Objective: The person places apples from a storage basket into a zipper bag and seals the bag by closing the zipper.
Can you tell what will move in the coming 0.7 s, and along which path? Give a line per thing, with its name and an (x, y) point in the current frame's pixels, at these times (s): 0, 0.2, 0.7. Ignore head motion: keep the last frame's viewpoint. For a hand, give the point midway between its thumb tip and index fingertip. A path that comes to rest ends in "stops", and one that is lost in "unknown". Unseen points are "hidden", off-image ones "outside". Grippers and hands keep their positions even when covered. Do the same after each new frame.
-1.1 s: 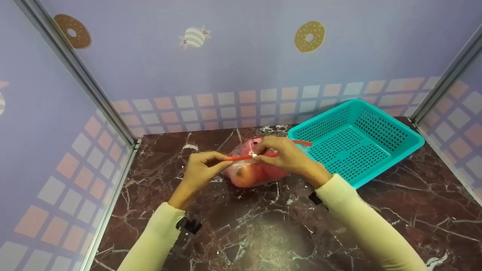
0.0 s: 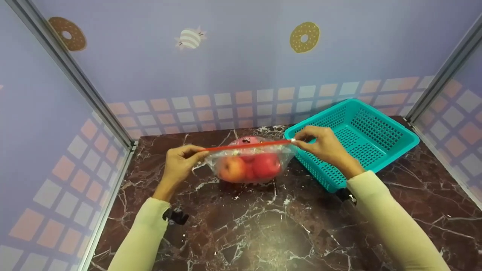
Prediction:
clear zipper bag of apples: (249, 161) (248, 154) (243, 134)
left hand: (204, 149) (202, 136) (199, 108)
right hand: (290, 139) (288, 127) (278, 99)

